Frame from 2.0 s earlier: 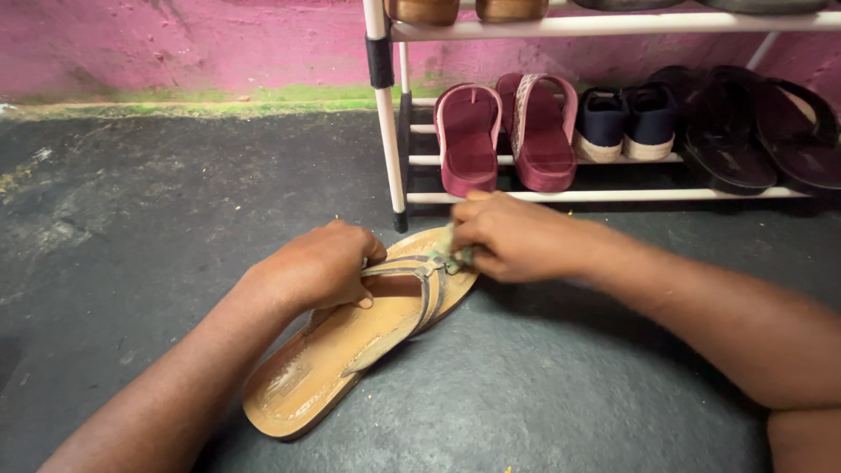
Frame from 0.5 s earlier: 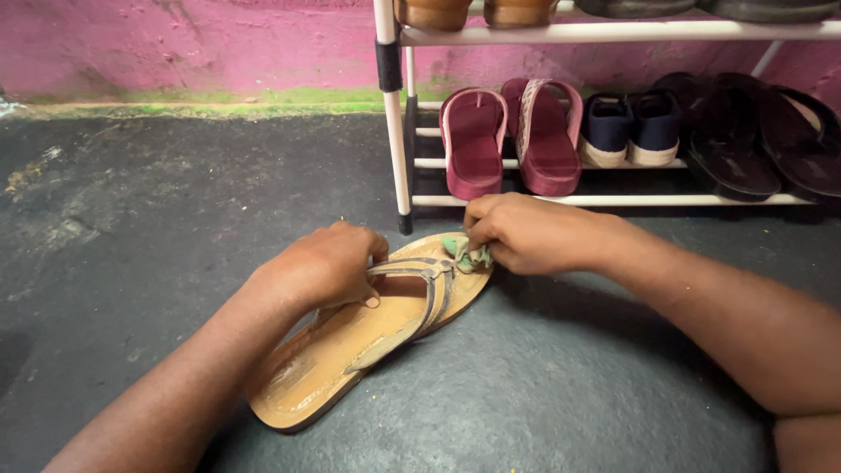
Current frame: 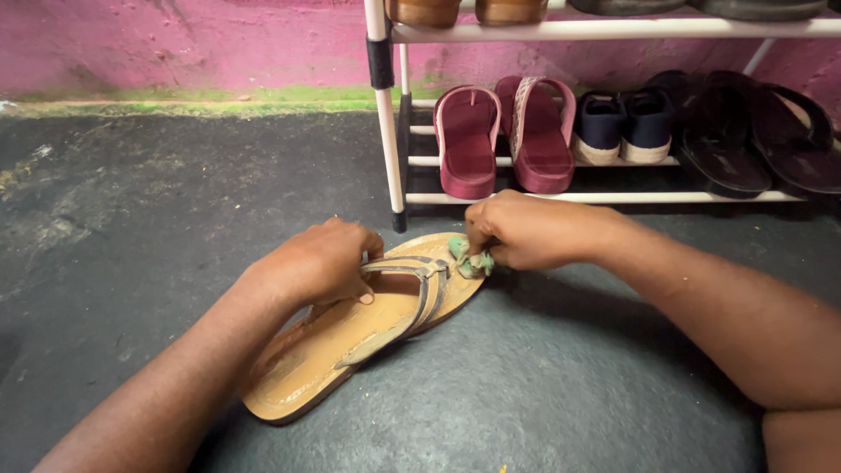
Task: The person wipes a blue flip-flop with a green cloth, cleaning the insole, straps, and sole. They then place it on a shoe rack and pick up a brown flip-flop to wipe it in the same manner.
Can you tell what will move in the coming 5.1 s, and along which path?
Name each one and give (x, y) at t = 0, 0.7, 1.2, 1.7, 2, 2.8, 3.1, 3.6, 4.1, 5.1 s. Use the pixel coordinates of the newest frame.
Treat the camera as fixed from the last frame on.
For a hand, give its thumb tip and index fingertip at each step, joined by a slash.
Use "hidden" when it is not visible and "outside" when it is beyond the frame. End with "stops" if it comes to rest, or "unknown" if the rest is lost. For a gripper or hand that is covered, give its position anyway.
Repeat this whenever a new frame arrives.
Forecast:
green cloth: (469, 258) (418, 235) (395, 282) (400, 292) (404, 298) (398, 314) (376, 330) (343, 356) (331, 351) (309, 343)
tan flip-flop with striped straps: (361, 326) (359, 325) (368, 322) (386, 325) (375, 332) (377, 330) (363, 326) (365, 324) (387, 322) (359, 318)
left hand: (364, 303)/(373, 263) (365, 301)/(374, 263) (350, 306)/(338, 277) (387, 304)/(385, 297) (376, 306)/(375, 303) (374, 333)/(414, 294) (349, 318)/(360, 318) (288, 370)/(301, 365) (392, 308)/(414, 289) (296, 357)/(278, 365)
right hand: (496, 260)/(475, 258) (449, 243)/(414, 237) (437, 271)/(401, 195) (438, 273)/(410, 198) (428, 279)/(401, 232) (433, 280)/(404, 240) stops

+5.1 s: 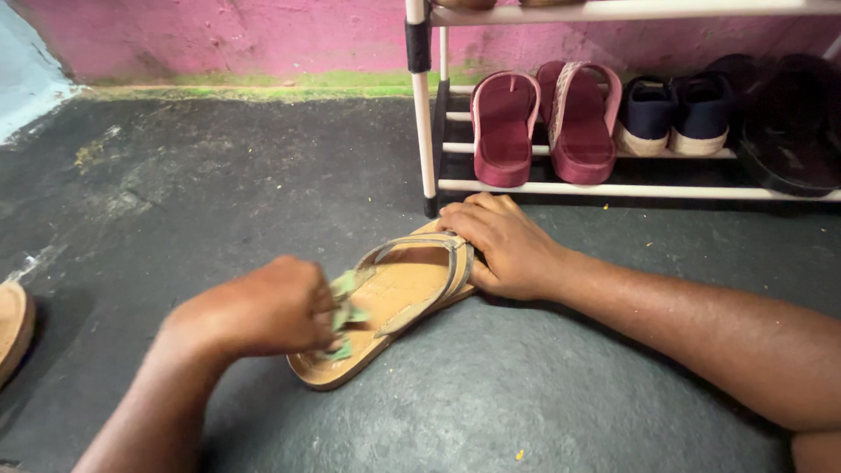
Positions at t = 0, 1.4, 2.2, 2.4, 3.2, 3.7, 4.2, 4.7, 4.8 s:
green cloth: (343, 315) (340, 315) (432, 225) (426, 231) (373, 271) (391, 237) (418, 235) (401, 247) (397, 246)
left hand: (330, 327)/(314, 334) (333, 339)/(332, 325) (407, 263)/(399, 249) (401, 261)/(401, 252) (357, 286)/(361, 278) (388, 256)/(388, 246) (412, 261)/(427, 230) (384, 260)/(387, 242) (380, 254)/(385, 237)

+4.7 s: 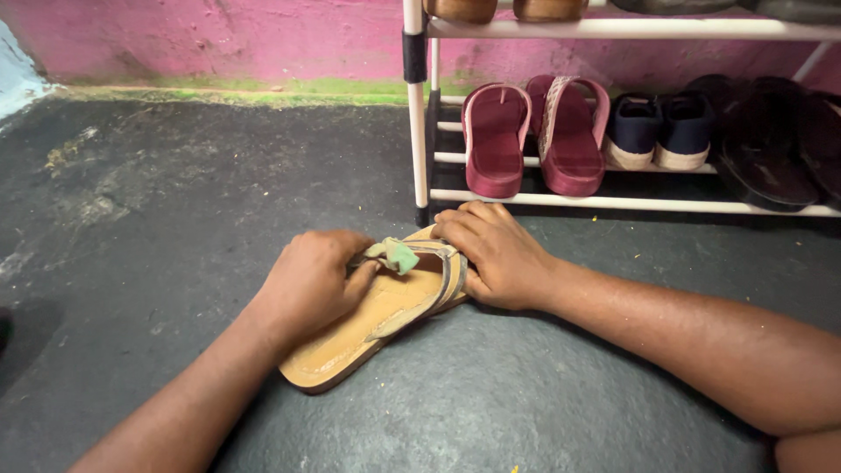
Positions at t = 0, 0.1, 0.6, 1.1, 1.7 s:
green cloth: (390, 255) (387, 254) (389, 270) (367, 257) (367, 257)
left hand: (374, 268)/(376, 250) (370, 261)/(375, 245) (364, 275)/(411, 239) (398, 278)/(373, 181) (438, 331)/(392, 212)
right hand: (462, 271)/(436, 232) (460, 271)/(434, 231) (462, 270)/(436, 232) (449, 303)/(428, 221) (438, 298)/(427, 198)

